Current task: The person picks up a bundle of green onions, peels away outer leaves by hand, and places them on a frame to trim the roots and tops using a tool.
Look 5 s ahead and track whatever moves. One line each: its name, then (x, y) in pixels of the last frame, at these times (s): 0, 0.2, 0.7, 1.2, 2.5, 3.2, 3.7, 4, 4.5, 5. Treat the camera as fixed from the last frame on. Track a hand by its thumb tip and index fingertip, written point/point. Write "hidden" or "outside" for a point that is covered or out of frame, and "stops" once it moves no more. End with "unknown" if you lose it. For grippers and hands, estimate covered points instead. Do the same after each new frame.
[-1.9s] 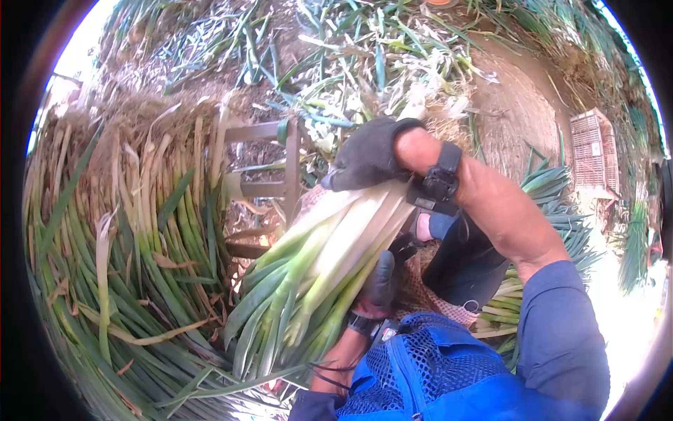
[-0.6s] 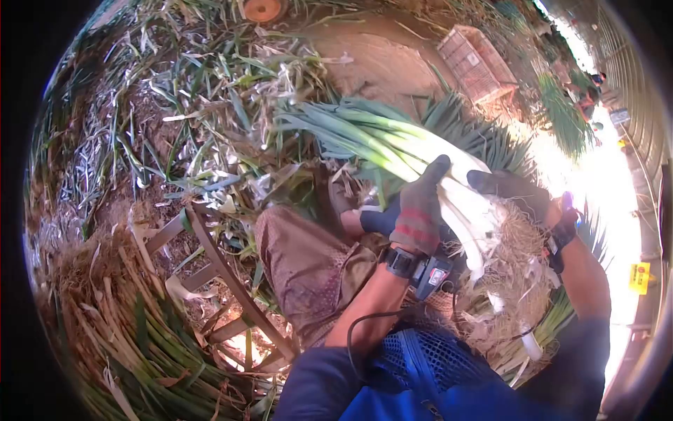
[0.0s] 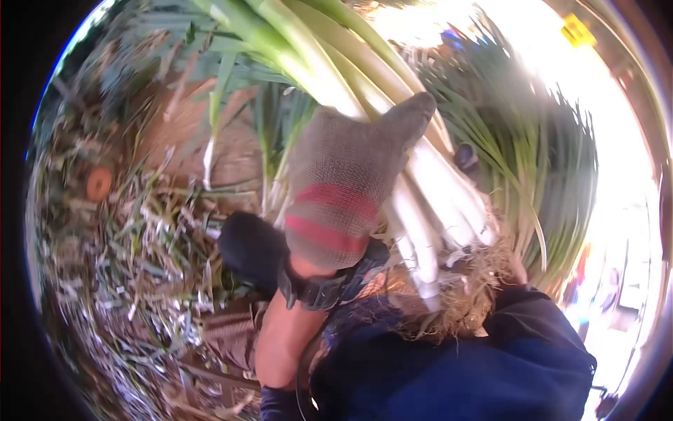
bundle of peeled green onions: (352, 84) (420, 128) (411, 159) (411, 159) (411, 159) (411, 159) hidden hidden hidden hidden
loose outer onion leaf: hidden hidden hidden hidden hidden hidden (418, 212) (392, 211) (375, 232) (147, 307)
green onion: hidden hidden hidden hidden hidden hidden hidden hidden (397, 184) (418, 169)
left hand: (422, 122)/(402, 122) (479, 167)/(430, 176) (434, 262)/(435, 241) (408, 249)/(403, 236) (235, 223)/(247, 220) (174, 296)/(159, 294) (337, 241)/(324, 216) (410, 253)/(411, 232) (383, 244)/(385, 248) (143, 336)/(128, 339)
right hand: (394, 203)/(392, 193) (436, 244)/(436, 235) (446, 251)/(442, 249) (378, 139)/(385, 118) (394, 177)/(409, 166) (386, 211)/(391, 194) (427, 201)/(433, 207) (404, 236)/(409, 234) (382, 180)/(393, 184) (424, 179)/(436, 170)

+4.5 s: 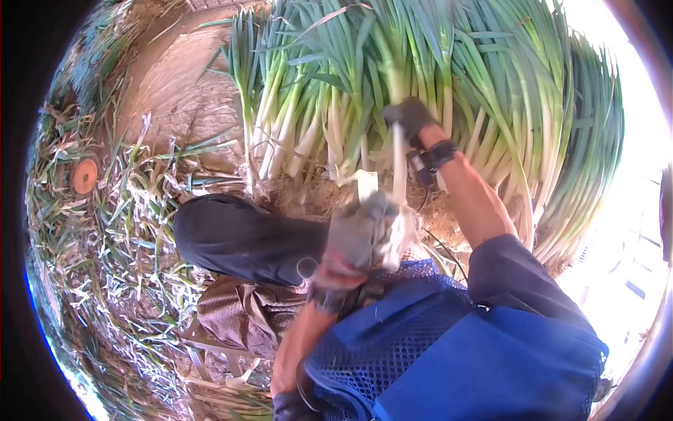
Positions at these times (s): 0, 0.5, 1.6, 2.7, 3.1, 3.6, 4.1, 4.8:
loose outer onion leaf: (366, 184) (140, 295) hidden hidden hidden hidden hidden hidden
green onion: (397, 116) (422, 98) (347, 146) hidden hidden hidden hidden hidden
loose outer onion leaf: hidden hidden hidden (342, 174) (101, 286) hidden hidden hidden
left hand: (377, 201)/(382, 205) (141, 329)/(130, 333) (188, 312)/(145, 271) (348, 225)/(354, 207) (167, 322)/(167, 306) (189, 331)/(181, 326) (193, 320)/(188, 314) (286, 252)/(276, 231)
right hand: (378, 112)/(393, 115) (431, 110)/(445, 99) (344, 301)/(352, 289) (353, 268)/(330, 248) (379, 129)/(384, 125) (399, 138)/(401, 125) (380, 154)/(383, 147) (405, 152)/(406, 154)

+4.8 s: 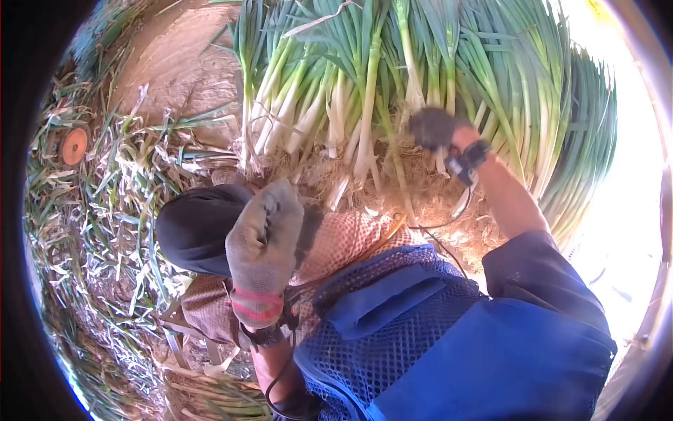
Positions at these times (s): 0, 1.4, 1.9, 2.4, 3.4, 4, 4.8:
green onion: hidden (551, 99) (367, 48) (384, 46) hidden hidden hidden
loose outer onion leaf: hidden hidden (168, 25) (143, 226) hidden hidden hidden
left hand: (293, 207)/(282, 184) (308, 216)/(296, 196) (273, 141)/(210, 100) (81, 264)/(81, 251) (173, 317)/(173, 308) (207, 372)/(210, 367) (180, 370)/(179, 362)
right hand: (410, 132)/(410, 134) (569, 61)/(569, 43) (341, 13)/(307, 18) (357, 21)/(344, 14) (267, 209)/(268, 210) (251, 190)/(250, 181) (181, 192)/(180, 190)

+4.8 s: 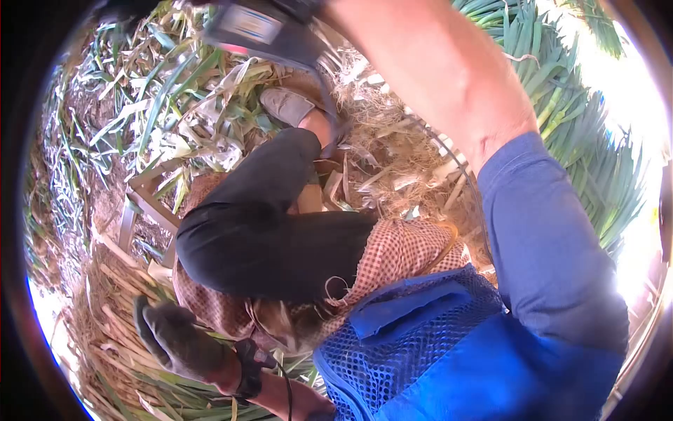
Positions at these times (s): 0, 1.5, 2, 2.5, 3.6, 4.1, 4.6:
metal air gun tool with hose: hidden hidden (111, 284) (248, 365) (218, 353) (209, 335) (193, 314)
left hand: (154, 317)/(150, 297) (279, 302)/(272, 300) (241, 363)/(233, 332) (225, 362)/(221, 349) (280, 330)/(274, 336) (313, 325)/(317, 330) (217, 346)/(215, 336)
right hand: (281, 59)/(279, 54) (273, 182)/(277, 169) (138, 298)/(132, 281) (261, 366)/(218, 363) (245, 359)/(212, 350) (241, 342)/(206, 328) (226, 327)/(206, 311)

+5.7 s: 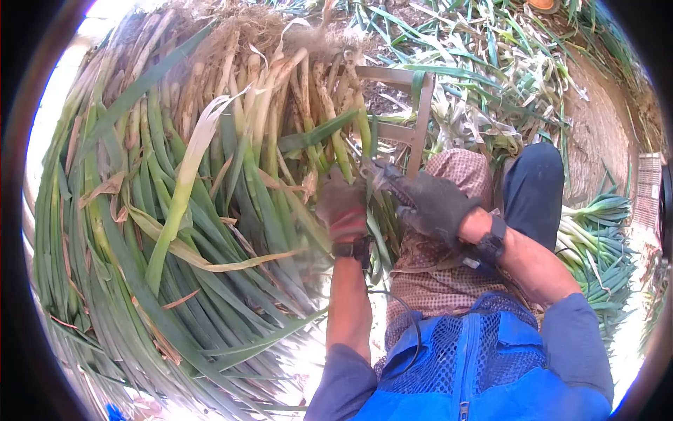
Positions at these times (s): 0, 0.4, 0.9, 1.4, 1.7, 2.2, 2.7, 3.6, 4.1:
metal air gun tool with hose: (385, 181) (356, 109) (428, 193) (419, 193) (408, 168) (403, 108) (417, 118) (429, 174) (401, 163)
green onion: (342, 156) (357, 159) (400, 158) (392, 168) (390, 159) (394, 142) (433, 168) (439, 204) (439, 204)
green onion: hidden hidden hidden hidden hidden hidden (370, 149) (380, 165) (371, 161)
left hand: (363, 175)/(336, 170) (361, 188)/(345, 184) (382, 175)/(367, 164) (384, 197)/(370, 194) (390, 189)/(367, 181) (393, 183)/(375, 178) (402, 203)/(383, 180) (402, 206)/(396, 193) (379, 183)/(371, 182)
right hand: (407, 210)/(391, 171) (376, 131)/(364, 113) (448, 228)/(432, 187) (442, 233)/(423, 192) (430, 198)/(420, 174) (416, 137)/(410, 118) (434, 150)/(429, 139) (443, 207)/(432, 178) (422, 190)/(402, 157)

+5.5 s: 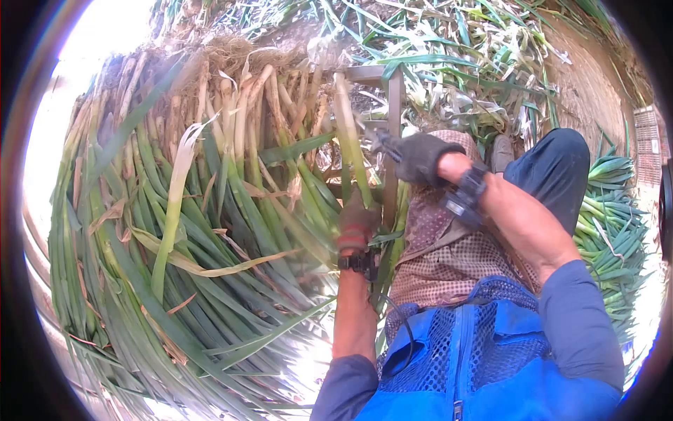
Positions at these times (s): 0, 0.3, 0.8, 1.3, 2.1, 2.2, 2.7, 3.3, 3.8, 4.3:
metal air gun tool with hose: (385, 145) (413, 179) (382, 192) (382, 190) (365, 216) (368, 219) (347, 179) (344, 168) (369, 191) (376, 188)
green onion: (359, 168) (379, 172) (365, 237) (365, 237) (365, 237) (365, 237) (365, 237) (365, 237) (365, 237) hidden
green onion: hidden hidden (303, 171) (302, 165) (315, 177) (316, 177) (317, 182) (320, 185) (326, 197) (389, 205)
left hand: (377, 203)/(360, 189) (388, 208)/(376, 194) (309, 181)/(294, 177) (322, 181)/(310, 184) (329, 196)/(310, 191) (329, 198)/(307, 193) (334, 201)/(317, 195) (339, 205)/(328, 202) (344, 216)/(334, 214) (392, 228)/(384, 222)
right hand: (405, 166)/(395, 152) (445, 211)/(424, 179) (408, 224)/(382, 185) (407, 225)/(383, 177) (397, 249)/(364, 202) (399, 252)/(365, 206) (372, 203)/(354, 170) (364, 195)/(347, 160) (396, 214)/(369, 184) (401, 219)/(379, 185)

